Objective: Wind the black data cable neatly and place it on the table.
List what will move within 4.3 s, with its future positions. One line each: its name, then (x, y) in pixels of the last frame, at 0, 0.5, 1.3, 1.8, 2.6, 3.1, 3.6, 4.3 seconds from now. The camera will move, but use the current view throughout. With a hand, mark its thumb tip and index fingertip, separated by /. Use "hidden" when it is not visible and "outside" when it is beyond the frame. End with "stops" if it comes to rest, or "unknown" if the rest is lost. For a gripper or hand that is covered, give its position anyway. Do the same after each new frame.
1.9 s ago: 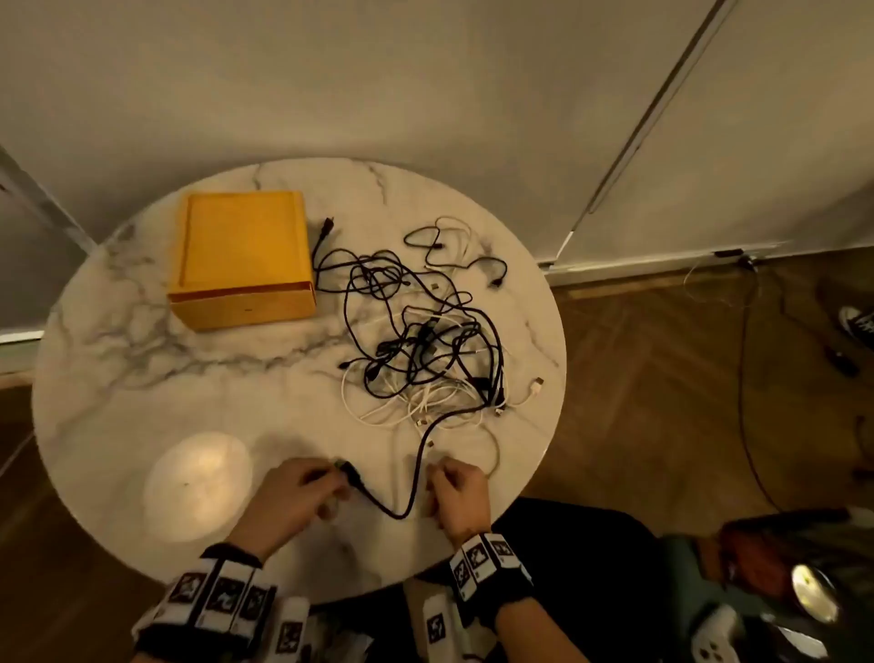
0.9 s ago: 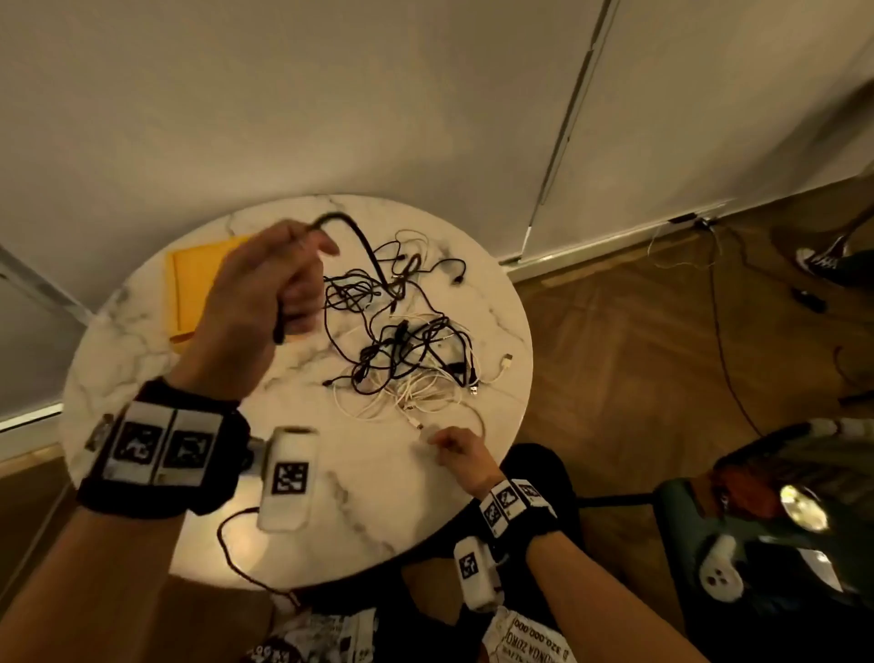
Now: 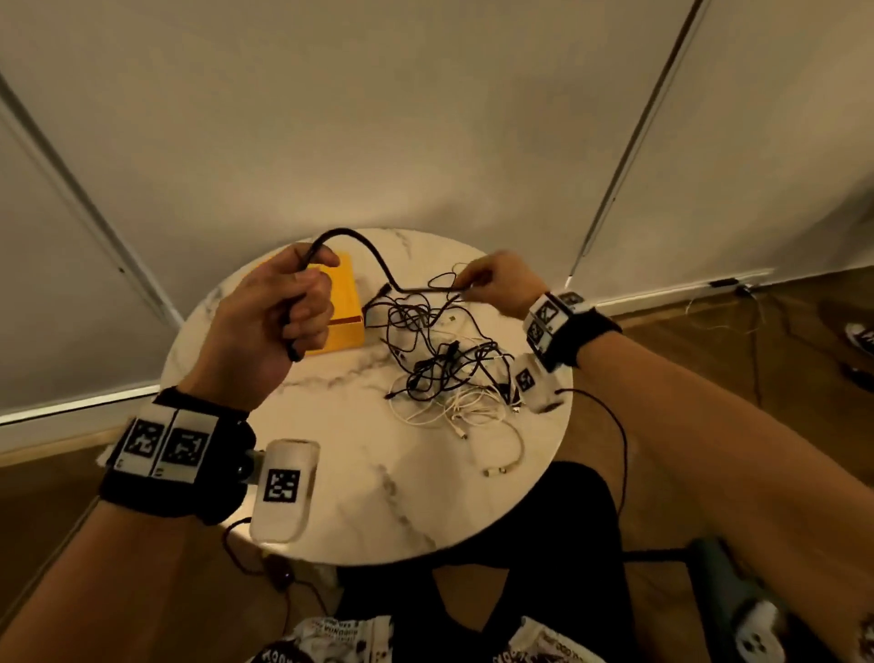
thick black data cable: (396, 286) (450, 60) (400, 487) (419, 469) (399, 531) (435, 526) (468, 473) (370, 472)
left hand: (321, 277)/(331, 262) (298, 244)/(308, 241) (260, 486)/(287, 504) (384, 467)/(398, 500) (413, 457)/(426, 447) (415, 506)/(418, 538) (457, 490)/(457, 520) (366, 418)/(380, 421)
right hand: (466, 295)/(458, 287) (484, 13)/(482, 6) (447, 464)/(422, 406) (413, 490)/(408, 470) (390, 561)/(403, 564) (421, 529)/(434, 521) (474, 445)/(477, 449) (367, 509)/(374, 508)

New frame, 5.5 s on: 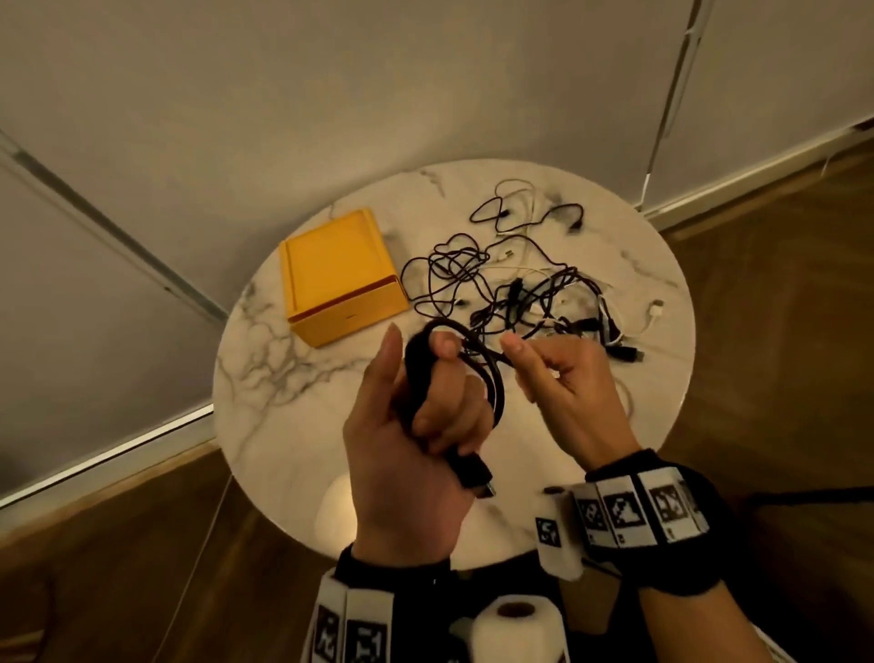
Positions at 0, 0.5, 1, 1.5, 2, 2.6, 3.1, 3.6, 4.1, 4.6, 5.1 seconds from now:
thick black data cable: (462, 358) (359, 385) (448, 439) (440, 359) (332, 343) (367, 400) (356, 418) (383, 435) (406, 425) (444, 453) (437, 449)
left hand: (398, 334)/(459, 363) (253, 341)/(316, 317) (441, 409)/(454, 411) (446, 371)/(439, 408) (291, 337)/(309, 359) (343, 384)/(373, 409) (328, 415)/(354, 439) (376, 447)/(387, 470) (399, 406)/(426, 432) (439, 421)/(451, 441) (407, 383)/(394, 441)
right hand: (513, 329)/(539, 394) (425, 410)/(446, 430) (460, 443)/(438, 442) (457, 247)/(484, 276) (500, 378)/(490, 351) (464, 370)/(451, 328) (415, 396)/(411, 412) (403, 430)/(417, 431) (420, 414)/(428, 441) (445, 430)/(467, 450) (456, 422)/(471, 421)

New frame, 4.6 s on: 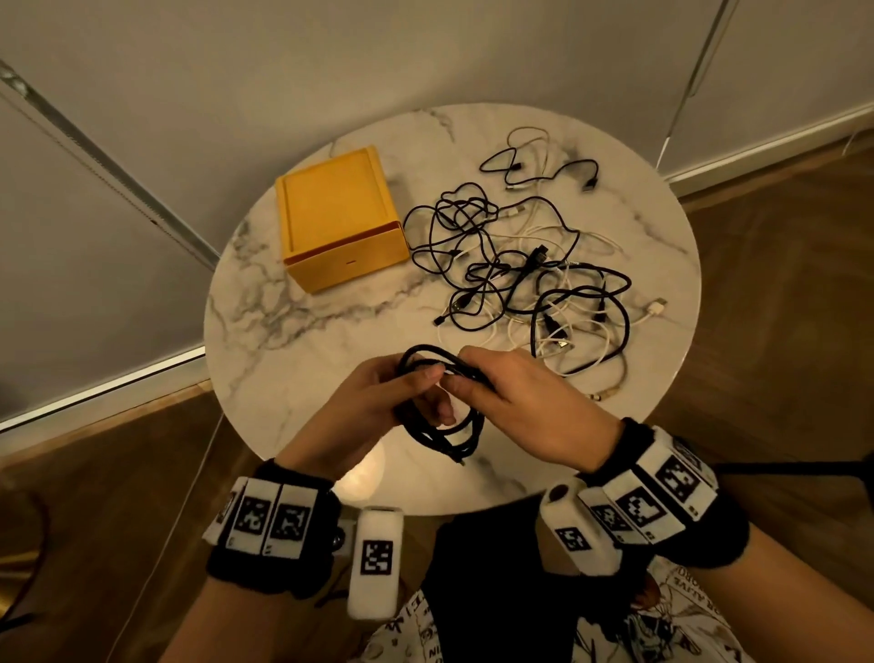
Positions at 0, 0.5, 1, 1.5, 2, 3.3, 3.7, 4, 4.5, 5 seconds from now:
thick black data cable: (441, 401) (435, 396) (393, 378) (424, 381) (446, 386) (437, 361) (431, 360) (433, 356) (434, 340) (429, 354)
left hand: (438, 369)/(448, 390) (408, 327)/(391, 385) (359, 331)/(342, 381) (388, 325)/(383, 370) (424, 327)/(438, 370) (435, 322)/(429, 280) (431, 320)/(429, 307) (434, 315)/(433, 305) (414, 313)/(424, 275) (386, 309)/(416, 301)
right hand: (443, 378)/(464, 399) (456, 370)/(471, 370) (487, 371)/(482, 377) (513, 326)/(496, 338) (465, 377)/(451, 353) (461, 359)/(444, 348) (454, 372)/(449, 352) (460, 375)/(444, 330) (469, 346)/(454, 318) (457, 369)/(448, 343)

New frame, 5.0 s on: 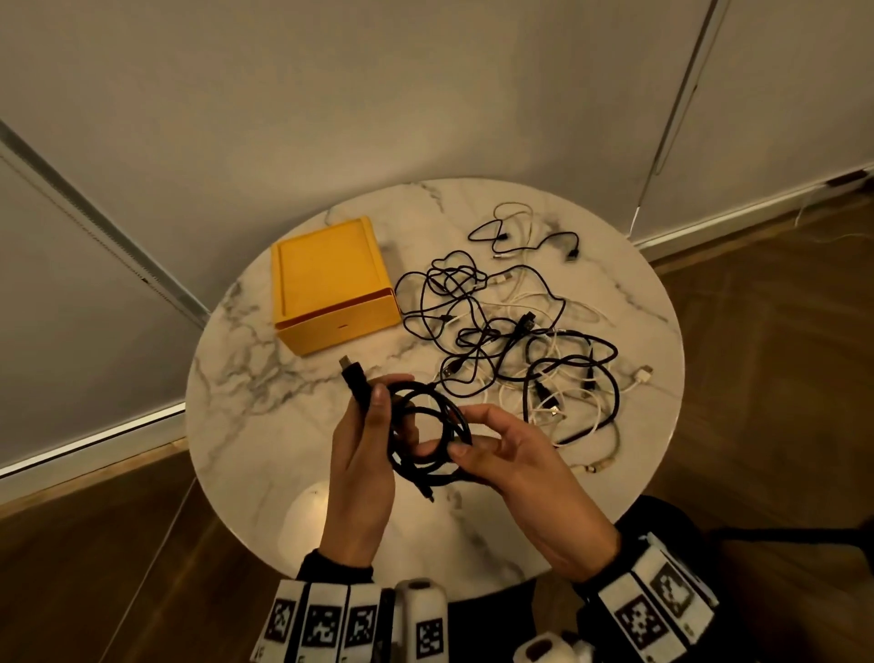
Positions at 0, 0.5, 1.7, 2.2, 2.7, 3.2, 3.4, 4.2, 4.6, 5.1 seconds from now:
thick black data cable: (423, 432) (419, 433) (426, 455) (431, 440) (427, 449) (429, 463) (438, 460) (440, 467) (452, 488) (449, 494)
left hand: (381, 387)/(411, 378) (356, 385)/(412, 390) (408, 449)/(381, 405) (387, 442)/(360, 410) (400, 458)/(423, 456) (438, 471)/(437, 475) (438, 461)/(447, 468) (427, 484)/(442, 447) (448, 493)/(453, 483) (434, 508)/(457, 493)
right hand: (452, 447)/(443, 420) (447, 446)/(446, 436) (441, 459)/(442, 452) (439, 451)/(445, 449) (439, 458)/(428, 447) (435, 476)/(439, 481) (444, 445)/(438, 470) (455, 442)/(451, 450) (469, 461)/(459, 467) (465, 481)/(456, 471)

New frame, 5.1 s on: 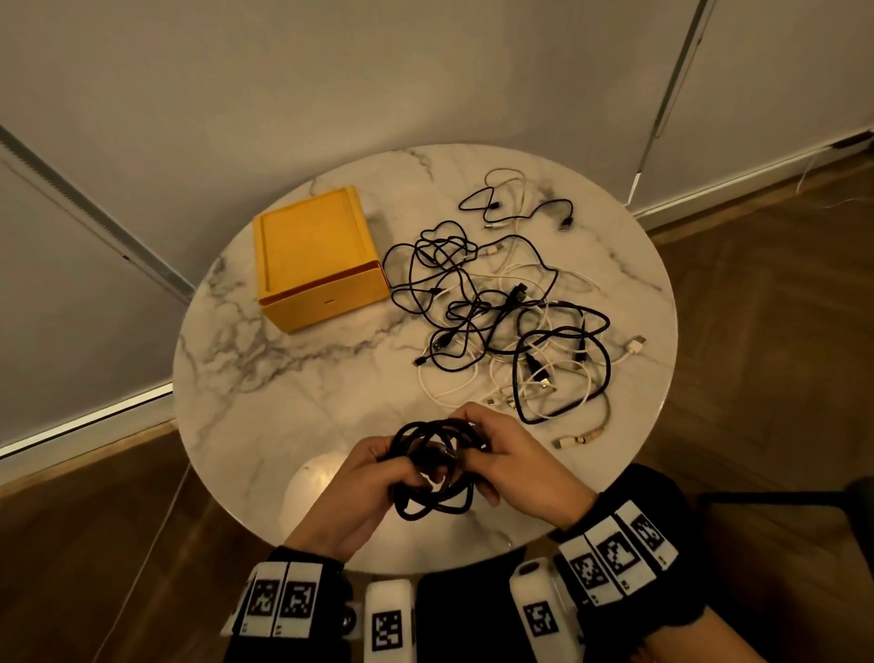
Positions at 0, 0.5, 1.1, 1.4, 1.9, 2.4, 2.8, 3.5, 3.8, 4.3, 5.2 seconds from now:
thick black data cable: (436, 468) (415, 461) (431, 463) (419, 472) (407, 459) (407, 456) (405, 451) (399, 450) (398, 450) (408, 458) (341, 451)
left hand: (420, 481)/(443, 467) (405, 452)/(408, 428) (423, 439)/(403, 388) (410, 464)/(417, 431) (394, 425)/(397, 405) (399, 439)/(392, 393) (380, 413)/(398, 402) (369, 406)/(365, 400) (372, 413)/(384, 406) (379, 405)/(398, 412) (372, 476)/(342, 418)
right hand: (452, 454)/(443, 444) (420, 470)/(404, 437) (442, 448)/(434, 461) (438, 442)/(430, 470) (419, 418)/(408, 464) (418, 436)/(407, 444) (423, 425)/(401, 417) (414, 434)/(397, 429) (409, 425)/(389, 401) (407, 402)/(402, 416) (454, 448)/(445, 443)

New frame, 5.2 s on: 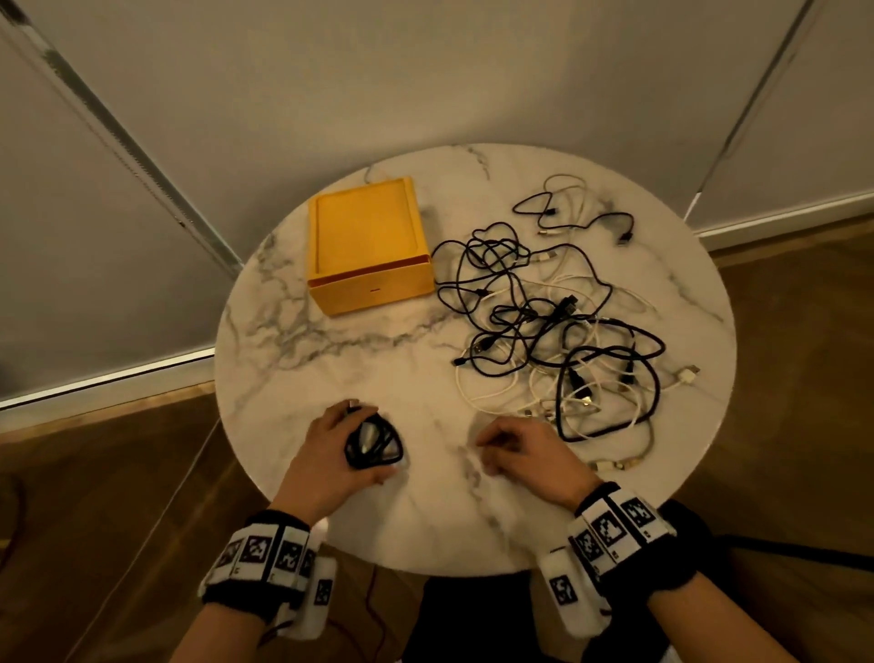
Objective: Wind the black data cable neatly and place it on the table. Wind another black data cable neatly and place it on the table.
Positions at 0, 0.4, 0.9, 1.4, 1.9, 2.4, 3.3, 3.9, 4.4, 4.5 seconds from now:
thin black data cable: (501, 329) (501, 329) (501, 329) (501, 329) (517, 307) (529, 342) (450, 418) (386, 413) (456, 443) (470, 447)
left hand: (401, 471)/(375, 408) (414, 426)/(399, 397) (501, 506)/(504, 447) (487, 412)/(493, 388) (517, 260)/(530, 249) (541, 312)/(546, 354) (401, 406)/(415, 363) (365, 379)/(366, 333) (446, 459)/(475, 450) (471, 468)/(496, 456)
right hand: (486, 454)/(477, 449) (507, 458)/(503, 453) (521, 469)/(513, 460) (527, 466)/(518, 461) (533, 441)/(522, 437) (524, 323)/(517, 294) (442, 440)/(432, 456) (385, 448)/(380, 459) (460, 428)/(458, 421) (474, 422)/(474, 413)

